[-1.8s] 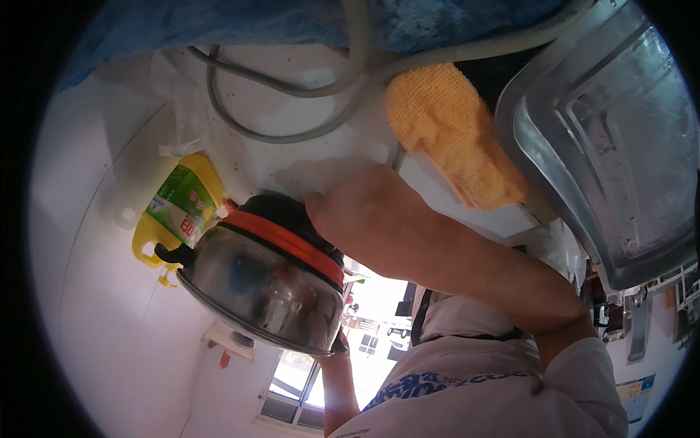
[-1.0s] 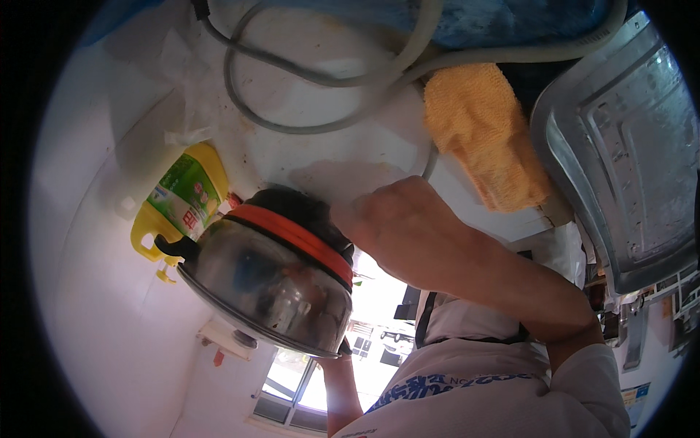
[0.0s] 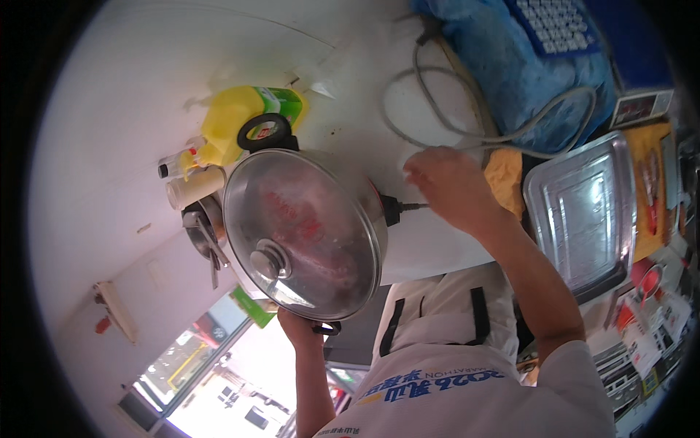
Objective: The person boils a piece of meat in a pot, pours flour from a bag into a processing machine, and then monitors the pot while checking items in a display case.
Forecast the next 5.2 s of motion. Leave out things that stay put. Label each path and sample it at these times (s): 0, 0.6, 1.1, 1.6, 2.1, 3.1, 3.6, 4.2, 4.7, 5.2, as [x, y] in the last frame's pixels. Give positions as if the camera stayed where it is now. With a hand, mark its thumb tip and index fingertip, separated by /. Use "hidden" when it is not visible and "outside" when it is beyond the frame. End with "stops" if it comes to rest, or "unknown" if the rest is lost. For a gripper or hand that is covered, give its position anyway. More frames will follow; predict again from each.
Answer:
grey power cord with plug: [465, 134] [437, 37] hidden hidden hidden hidden hidden hidden hidden hidden
left hand: [295, 295]/[303, 291] [297, 287]/[304, 280] [301, 286]/[306, 273] [299, 280]/[305, 268] [298, 281]/[305, 269] [301, 282]/[307, 272] [301, 285]/[306, 275] [301, 283]/[309, 275] [303, 279]/[304, 264] [310, 280]/[317, 259]
right hand: [416, 175]/[418, 170] [418, 41]/[433, 51] unknown

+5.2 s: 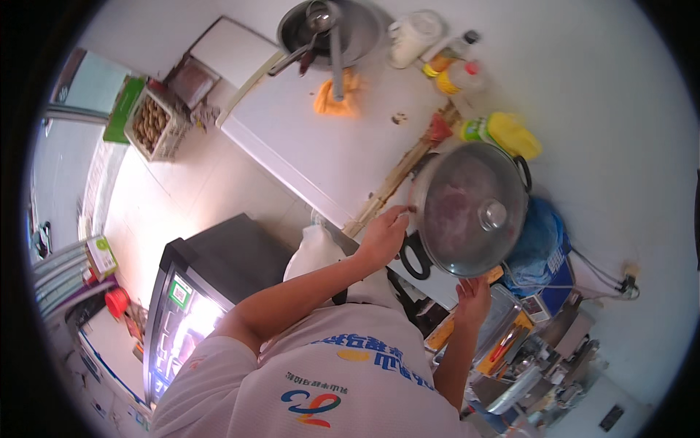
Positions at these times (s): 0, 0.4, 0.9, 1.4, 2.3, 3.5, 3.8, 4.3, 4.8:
left hand: [402, 220]/[405, 210] [410, 179]/[412, 169] [415, 190]/[417, 185] [419, 200]/[423, 190] [421, 201]/[428, 192] [425, 190]/[425, 198] [430, 197]/[424, 200] [435, 183]/[437, 190] [443, 184]/[448, 190]
right hand: [488, 277]/[477, 272] [442, 293]/[434, 285] [449, 293]/[442, 292] [472, 299]/[463, 298] [471, 301]/[463, 301] [466, 299]/[456, 297] stops

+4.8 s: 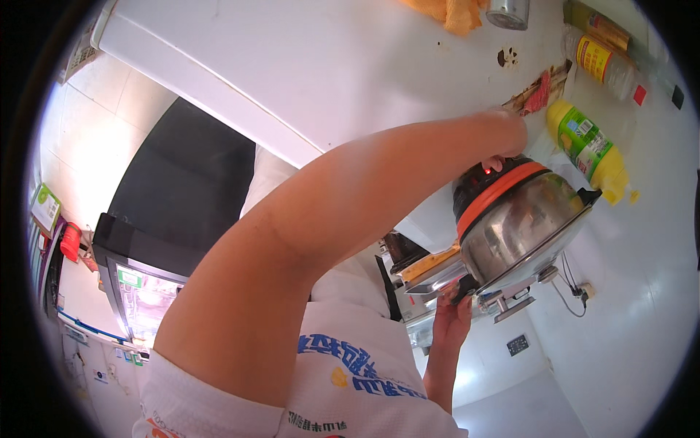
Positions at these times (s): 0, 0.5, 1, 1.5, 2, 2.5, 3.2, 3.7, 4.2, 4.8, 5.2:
crumpled orange cloth: [448, 12] [448, 12] [448, 12] [448, 12] [448, 12] [448, 12] [448, 12] outside outside [301, 190] [468, 123]
left hand: [495, 148]/[497, 158] [468, 169]/[464, 177] [463, 176]/[452, 187] [345, 204]/[338, 208] [223, 211]/[220, 207] [169, 165]/[171, 159] [101, 163]/[109, 163] [99, 165]/[105, 159] outside/[258, 24] [335, 42]/[357, 93] [394, 144]/[362, 125]
right hand: [471, 296]/[464, 287] [471, 299]/[461, 292] [470, 295]/[465, 287] [462, 285]/[455, 281] [460, 278]/[453, 269] [413, 192]/[454, 164] [442, 29]/[468, 33] outside [272, 75]/[241, 19] [429, 124]/[398, 74] [470, 139]/[530, 112]

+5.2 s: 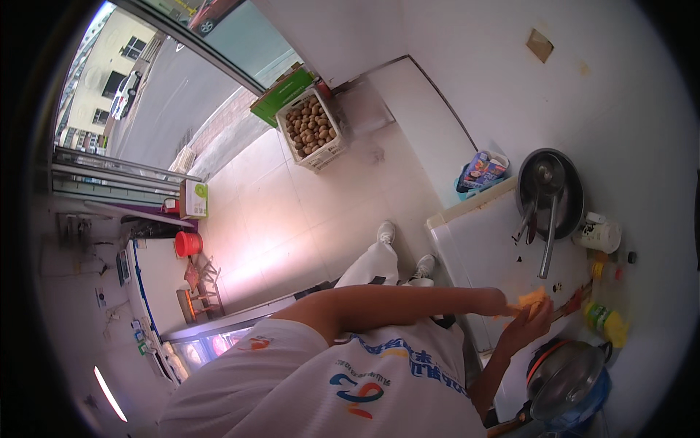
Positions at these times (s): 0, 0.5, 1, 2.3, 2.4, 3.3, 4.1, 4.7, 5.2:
crumpled orange cloth: [530, 299] [495, 294] hidden hidden hidden hidden hidden hidden hidden
left hand: [511, 316]/[500, 313] [333, 224]/[339, 234] [293, 237]/[302, 240] [194, 263]/[198, 260] [192, 263]/[196, 260] [192, 286]/[193, 283] [175, 252]/[176, 250] [173, 239]/[175, 237] [173, 245]/[175, 243]
right hand: [533, 309]/[549, 299] [438, 238]/[442, 226] [389, 168]/[392, 171] [206, 175]/[210, 174] [205, 177]/[209, 177] [161, 238]/[163, 237] [156, 258]/[157, 258] [157, 251]/[158, 250] [152, 237]/[151, 235]

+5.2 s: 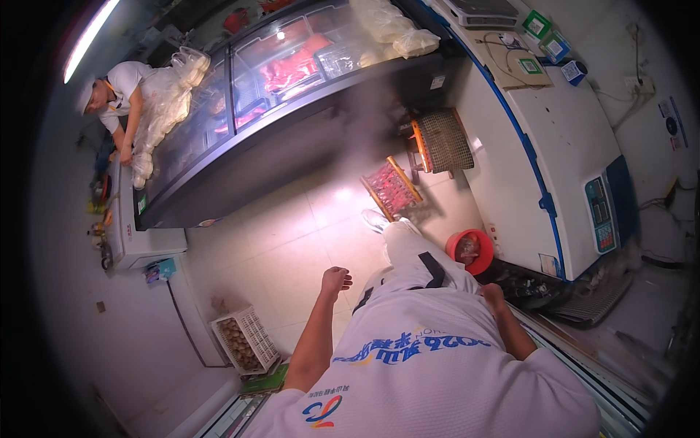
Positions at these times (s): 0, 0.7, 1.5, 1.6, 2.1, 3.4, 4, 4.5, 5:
left hand: [346, 271]/[348, 273] [345, 305]/[346, 308] [361, 262]/[363, 264] [368, 248]/[369, 251] [451, 145]/[447, 151] outside outside outside [418, 99]/[418, 103]
right hand: [480, 289]/[480, 294] [487, 264]/[486, 267] [493, 244]/[491, 246] [494, 230]/[493, 232] [523, 150]/[519, 149] [537, 104]/[538, 107] [535, 105]/[537, 107] [535, 100]/[537, 102] [523, 96]/[526, 99]

